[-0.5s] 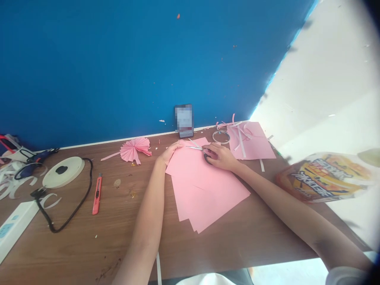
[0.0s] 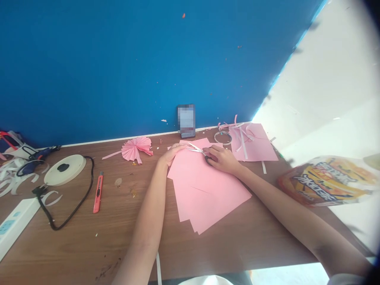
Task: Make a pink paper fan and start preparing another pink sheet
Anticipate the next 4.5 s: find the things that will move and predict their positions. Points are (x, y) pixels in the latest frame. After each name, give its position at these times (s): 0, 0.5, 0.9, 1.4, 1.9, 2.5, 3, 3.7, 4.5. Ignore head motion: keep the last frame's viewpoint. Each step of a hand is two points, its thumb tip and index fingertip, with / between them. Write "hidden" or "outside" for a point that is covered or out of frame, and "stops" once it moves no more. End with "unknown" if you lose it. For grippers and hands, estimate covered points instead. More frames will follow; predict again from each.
left hand: (187, 146)/(191, 147) (187, 153)/(190, 149) stops

